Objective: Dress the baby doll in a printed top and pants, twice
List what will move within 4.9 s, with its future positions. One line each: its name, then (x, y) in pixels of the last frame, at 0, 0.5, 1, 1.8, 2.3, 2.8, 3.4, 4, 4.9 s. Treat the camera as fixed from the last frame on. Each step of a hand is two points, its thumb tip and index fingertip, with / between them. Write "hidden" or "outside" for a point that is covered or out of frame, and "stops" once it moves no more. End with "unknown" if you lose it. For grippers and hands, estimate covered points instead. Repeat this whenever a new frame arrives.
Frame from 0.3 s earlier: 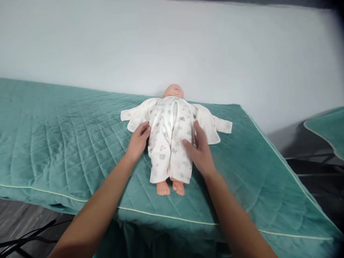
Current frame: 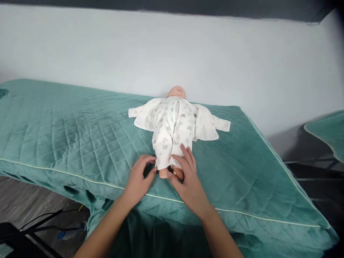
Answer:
white printed baby pants: (174, 133) (174, 133) (174, 137) (175, 133) (179, 134) (178, 137) (176, 139) (180, 139) (180, 139)
left hand: (155, 168)/(157, 161) (162, 169)/(164, 167) (149, 177)/(151, 175) (176, 172)/(180, 172) (180, 169)/(182, 168) (172, 175)/(178, 175) (164, 179)/(166, 176) (149, 148)/(149, 150) (168, 132)/(170, 132)
right hand: (170, 172)/(170, 159) (172, 172)/(167, 164) (177, 173)/(171, 174) (185, 169)/(183, 166) (190, 172)/(187, 175) (191, 180)/(189, 182) (188, 180)/(184, 173) (203, 165)/(194, 160) (189, 136)/(184, 135)

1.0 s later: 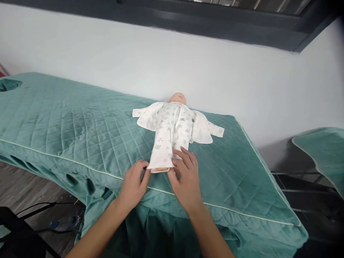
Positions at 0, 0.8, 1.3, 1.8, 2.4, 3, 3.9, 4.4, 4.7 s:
left hand: (149, 168)/(151, 167) (172, 166)/(176, 167) (176, 163)/(178, 163) (169, 167)/(174, 168) (161, 172)/(163, 169) (150, 144)/(150, 147) (167, 133)/(169, 132) unknown
right hand: (173, 166)/(169, 167) (181, 165)/(178, 163) (185, 165)/(182, 168) (185, 174)/(183, 175) (183, 174)/(179, 167) (197, 163)/(189, 158) (186, 137)/(182, 136) (187, 143)/(183, 142) (191, 144)/(187, 148)

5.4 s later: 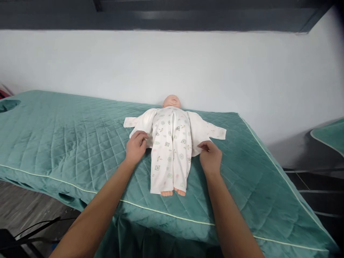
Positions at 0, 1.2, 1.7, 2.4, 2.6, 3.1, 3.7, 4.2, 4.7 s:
white printed baby top: (197, 130) (172, 129) (168, 128) (172, 132) (172, 134) stops
left hand: (144, 140)/(148, 140) (136, 126)/(135, 129) (134, 121)/(135, 123) (165, 113)/(165, 119) (164, 109)/(167, 107) (172, 105)/(173, 107) stops
right hand: (204, 151)/(198, 147) (185, 127)/(184, 129) (175, 115)/(173, 108) (180, 112)/(180, 111) (179, 111)/(178, 110) (179, 111)/(178, 110) (178, 112)/(178, 107) (179, 104)/(175, 101) (175, 108)/(173, 106)

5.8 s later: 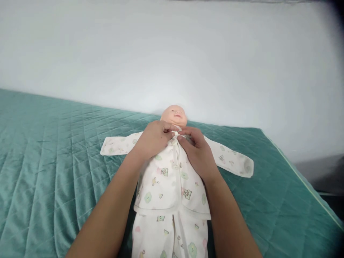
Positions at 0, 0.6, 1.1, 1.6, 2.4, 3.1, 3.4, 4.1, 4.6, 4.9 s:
left hand: (174, 132)/(182, 133) (176, 130)/(174, 134) (174, 131)/(174, 135) (174, 127)/(173, 131) (175, 127)/(174, 130) (176, 128)/(179, 131) (173, 131)/(181, 130) (175, 122)/(174, 130) (176, 128)/(179, 132) (176, 126)/(178, 129)
right hand: (180, 136)/(179, 134) (183, 135)/(179, 133) (183, 135)/(178, 135) (180, 136)/(174, 136) (180, 136)/(173, 138) (180, 136)/(171, 138) (179, 138)/(168, 133) (183, 136)/(181, 130) (182, 137)/(175, 134) (180, 137)/(175, 130)

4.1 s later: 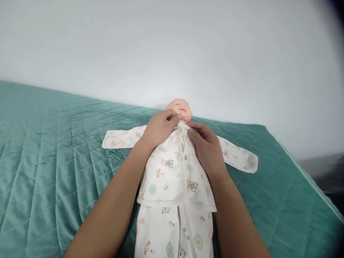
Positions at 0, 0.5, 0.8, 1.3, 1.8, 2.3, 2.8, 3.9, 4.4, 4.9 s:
left hand: (180, 115)/(179, 124) (182, 121)/(184, 125) (181, 119)/(183, 123) (179, 132)/(179, 136) (180, 138)/(179, 140) (183, 137)/(184, 139) (182, 138)/(181, 140) (179, 142)/(181, 139) (176, 141)/(180, 135) (177, 142)/(177, 143)
right hand: (189, 130)/(187, 124) (188, 130)/(180, 128) (186, 130)/(180, 124) (178, 146)/(186, 145) (186, 141)/(187, 146) (193, 139)/(189, 140) (190, 141)/(186, 138) (179, 151)/(180, 137) (181, 155)/(182, 138) (184, 156)/(190, 149)

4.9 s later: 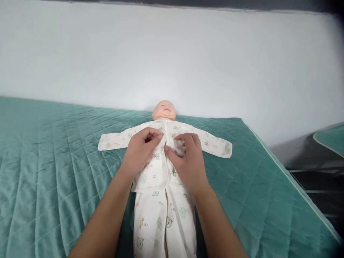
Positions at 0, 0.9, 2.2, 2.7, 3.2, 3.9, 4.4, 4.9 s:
left hand: (161, 136)/(162, 137) (165, 152)/(163, 153) (166, 150)/(161, 154) (166, 152)/(162, 155) (167, 156)/(162, 159) (168, 154)/(158, 160) (167, 157)/(162, 159) (167, 159)/(162, 160)
right hand: (168, 147)/(172, 141) (167, 155)/(168, 158) (167, 156)/(168, 152) (166, 158)/(167, 154) (164, 158)/(165, 155) (165, 160)/(162, 151) (172, 153)/(167, 153) (172, 150)/(168, 148)

